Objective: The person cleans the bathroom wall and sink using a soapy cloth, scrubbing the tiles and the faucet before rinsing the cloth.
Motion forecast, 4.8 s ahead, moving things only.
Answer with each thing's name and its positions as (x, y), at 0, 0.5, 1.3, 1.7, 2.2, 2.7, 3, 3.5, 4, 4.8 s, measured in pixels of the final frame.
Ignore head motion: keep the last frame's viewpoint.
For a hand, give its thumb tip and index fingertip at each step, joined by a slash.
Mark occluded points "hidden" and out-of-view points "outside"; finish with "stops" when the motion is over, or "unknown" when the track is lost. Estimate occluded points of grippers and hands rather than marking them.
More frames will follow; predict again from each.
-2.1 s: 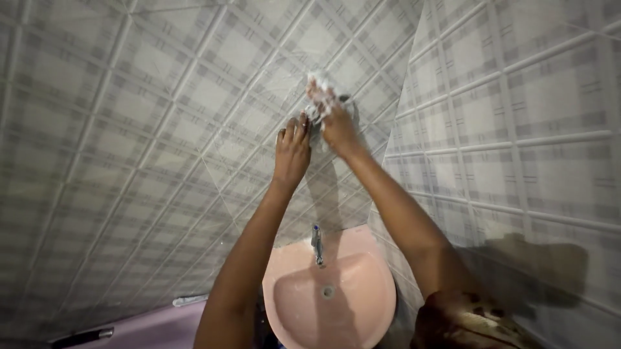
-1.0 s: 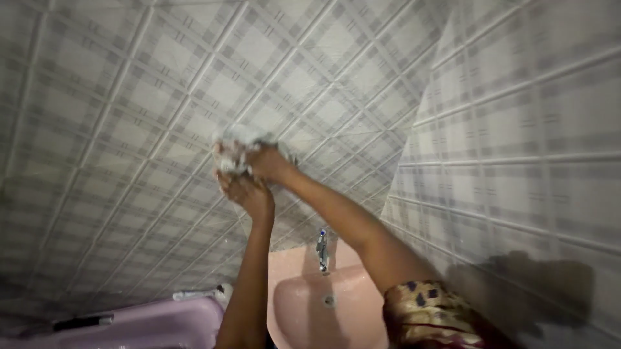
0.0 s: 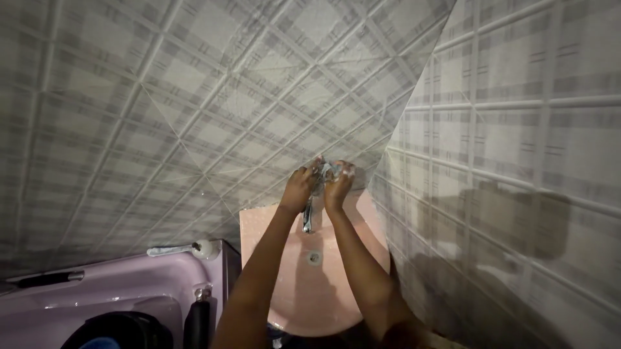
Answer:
soapy pale blue cloth: (327, 173) (308, 217) (356, 212) (286, 228) (273, 264) (256, 244) (261, 237) (260, 238) (289, 319) (378, 323)
left hand: (311, 183)/(318, 171) (293, 219)/(294, 215) (275, 236)/(263, 224) (256, 237)/(246, 227) (271, 253)/(261, 241) (263, 242)/(254, 235) (264, 248)/(253, 235) (246, 245)/(241, 234) (285, 312)/(267, 294) (333, 337)/(334, 328)
right hand: (328, 170)/(337, 160) (317, 211)/(318, 203) (348, 220)/(352, 211) (273, 242)/(276, 228) (251, 283)/(254, 265) (239, 262)/(237, 248) (254, 247)/(249, 233) (258, 255)/(266, 239) (275, 334)/(276, 312) (363, 338)/(364, 330)

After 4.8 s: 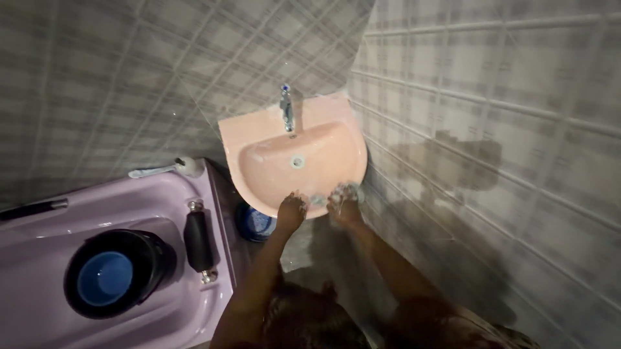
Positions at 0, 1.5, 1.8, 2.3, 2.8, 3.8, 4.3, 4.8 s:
soapy pale blue cloth: (342, 195) (366, 117) (371, 103) (370, 141) (376, 119) (409, 97) (412, 108) (463, 43)
left hand: (304, 207)/(305, 200) (354, 141)/(353, 134) (369, 140)/(364, 131) (364, 127)/(366, 135) (376, 128)/(377, 122) (407, 96)/(404, 83) (409, 109)/(405, 110) (438, 64)/(441, 52)
right hand: (328, 206)/(330, 201) (368, 121)/(365, 110) (371, 109)/(364, 98) (364, 153)/(380, 141) (370, 124)/(377, 113) (406, 113)/(409, 100) (415, 123)/(417, 106) (463, 55)/(468, 31)

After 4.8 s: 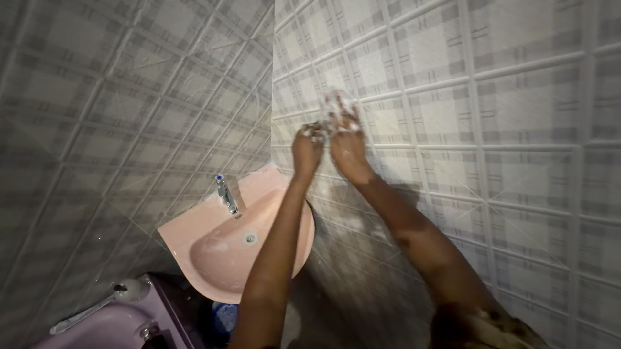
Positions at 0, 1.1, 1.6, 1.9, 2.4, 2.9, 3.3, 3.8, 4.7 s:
soapy pale blue cloth: (330, 121) (232, 203) (230, 208) (223, 195) (218, 199) (242, 237) (248, 227) (235, 228) (243, 238)
left hand: (320, 141)/(318, 131) (230, 206)/(220, 206) (229, 201)/(221, 195) (216, 213)/(226, 210) (212, 207)/(222, 202) (230, 240)/(242, 234) (252, 232)/(259, 228) (261, 227)/(255, 225) (254, 244)/(253, 246)
right hand: (333, 132)/(327, 114) (232, 212)/(221, 202) (228, 211)/(217, 202) (224, 197)/(211, 189) (214, 206)/(208, 191) (240, 237)/(238, 226) (243, 220)/(236, 216) (226, 228)/(219, 226) (227, 216)/(228, 221)

